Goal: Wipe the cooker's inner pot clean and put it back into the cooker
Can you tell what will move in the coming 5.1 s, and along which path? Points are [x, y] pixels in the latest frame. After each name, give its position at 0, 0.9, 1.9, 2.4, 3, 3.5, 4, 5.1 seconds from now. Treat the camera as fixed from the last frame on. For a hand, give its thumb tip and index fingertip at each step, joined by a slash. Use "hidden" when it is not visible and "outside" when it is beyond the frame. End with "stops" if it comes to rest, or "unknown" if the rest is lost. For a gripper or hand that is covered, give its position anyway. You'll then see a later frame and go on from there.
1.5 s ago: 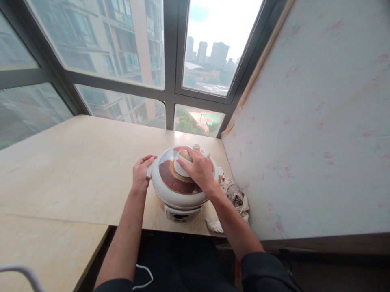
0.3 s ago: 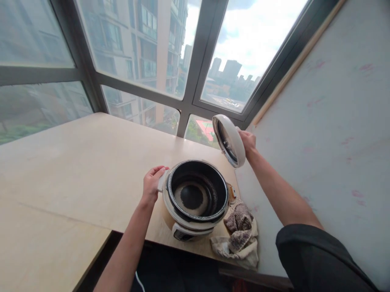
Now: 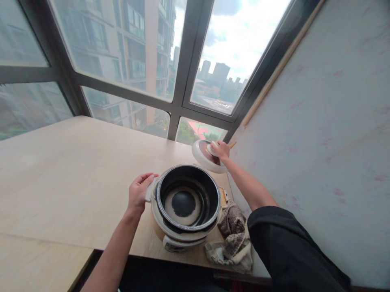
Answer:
white and maroon cooker lid: [210, 156] [212, 170] [211, 170] [214, 172] stops
black-lined inner pot: [188, 198] [188, 198] [188, 198] [188, 198] [188, 198] [188, 193] [190, 192] [22, 193]
left hand: [156, 176]/[152, 176] [157, 175]/[152, 176] [148, 178]/[149, 180] [147, 189]/[146, 184] [147, 186]/[144, 178] [167, 196]/[158, 183] [159, 191]/[159, 184] outside
right hand: [212, 144]/[214, 146] [209, 165]/[211, 162] [214, 162]/[212, 164] [221, 186]/[218, 184] [220, 190]/[215, 183] [218, 197]/[214, 184] [225, 183]/[216, 183] [104, 182]/[109, 155]

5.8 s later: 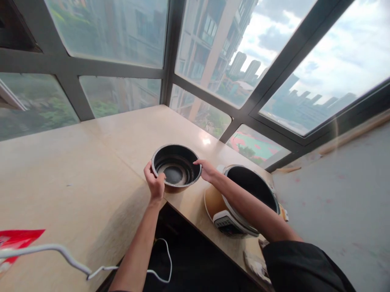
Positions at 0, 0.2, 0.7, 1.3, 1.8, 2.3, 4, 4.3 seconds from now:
beige and brown patterned cloth: [257, 259] [257, 259] [257, 259] [257, 259] [257, 259] [257, 259] [265, 236] [327, 215]
left hand: [164, 173]/[152, 162] [163, 174]/[151, 164] [163, 173]/[152, 164] [160, 173]/[151, 164] [183, 170]/[176, 158] [235, 189]/[241, 181] [234, 189]/[239, 191] [232, 188]/[238, 191]
right hand: [193, 164]/[194, 162] [191, 165]/[192, 163] [192, 166]/[193, 164] [190, 167]/[192, 163] [256, 165]/[261, 154] [285, 237]/[296, 231] [306, 237]/[294, 238] outside/[372, 215]

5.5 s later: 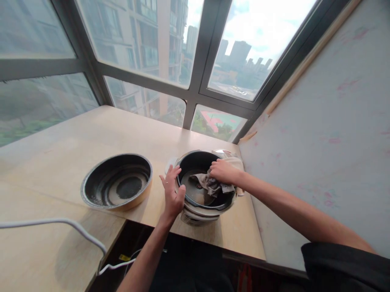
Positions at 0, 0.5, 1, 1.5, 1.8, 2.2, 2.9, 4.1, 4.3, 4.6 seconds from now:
beige and brown patterned cloth: [212, 182] [196, 176] [213, 195] [202, 168] [195, 181] [205, 196] [212, 155] [194, 171] [215, 163] [230, 180]
left hand: [183, 183]/[182, 171] [183, 184]/[178, 167] [182, 184]/[180, 169] [183, 184]/[183, 171] [183, 184]/[180, 168] [182, 183]/[181, 167] [183, 183]/[184, 170] [182, 183]/[152, 173] [182, 183]/[156, 172] [182, 183]/[157, 171]
right hand: [212, 177]/[211, 180] [189, 165]/[184, 160] [216, 200]/[208, 197] [203, 161]/[199, 160] [187, 166]/[185, 161] [214, 200]/[206, 197] [220, 150]/[216, 144] [188, 158]/[186, 154] [213, 151]/[210, 148] [239, 169]/[236, 167]

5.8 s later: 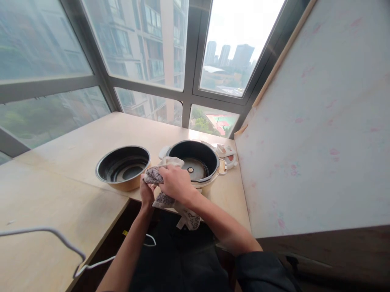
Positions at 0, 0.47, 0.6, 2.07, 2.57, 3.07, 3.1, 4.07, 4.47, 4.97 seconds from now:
beige and brown patterned cloth: [172, 192] [166, 175] [167, 166] hidden [217, 188] [221, 160] [221, 160] [196, 198] [186, 189] [156, 194]
left hand: [147, 172]/[153, 170] [142, 187]/[143, 184] [149, 189]/[151, 184] [185, 181]/[168, 166] [182, 170]/[170, 155] unknown
right hand: [160, 180]/[161, 175] [156, 151]/[157, 149] [162, 143]/[163, 140] unknown

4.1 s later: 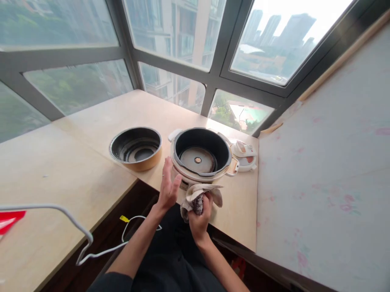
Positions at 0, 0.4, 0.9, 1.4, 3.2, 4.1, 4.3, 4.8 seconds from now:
beige and brown patterned cloth: [200, 199] [190, 188] [160, 183] [173, 193] [159, 177] [162, 191] [166, 195] [165, 178]
left hand: [179, 176]/[170, 158] [162, 191]/[162, 178] [146, 188]/[148, 179] [175, 203]/[172, 184] [160, 171]/[157, 160] [165, 193]/[160, 183] [174, 202]/[169, 193] [171, 179]/[164, 173]
right hand: [192, 203]/[198, 193] [179, 197]/[178, 184] [159, 190]/[156, 177] [170, 201]/[171, 189] unknown

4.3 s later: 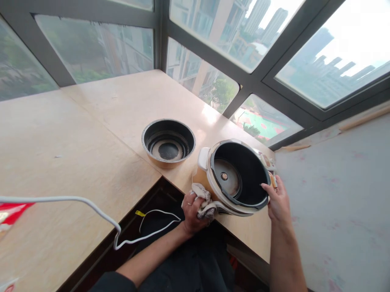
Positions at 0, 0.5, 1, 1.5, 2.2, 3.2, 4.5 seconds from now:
black-lined inner pot: [168, 143] [168, 143] [168, 143] [168, 143] [168, 143] [168, 143] [157, 161]
beige and brown patterned cloth: [203, 201] [207, 185] [205, 164] [215, 181] [236, 210] [260, 203] [256, 212]
left hand: [212, 211]/[206, 200] [213, 187]/[206, 179] [207, 160]/[201, 152] [214, 178]/[210, 167] [242, 205]/[237, 196] [225, 208]/[221, 204] [152, 190]/[149, 187]
right hand: [261, 182]/[273, 174] [267, 182]/[281, 183] [264, 171]/[276, 176] [260, 161]/[270, 167] [243, 221]/[248, 203] [265, 198]/[266, 194] [253, 204]/[260, 200]

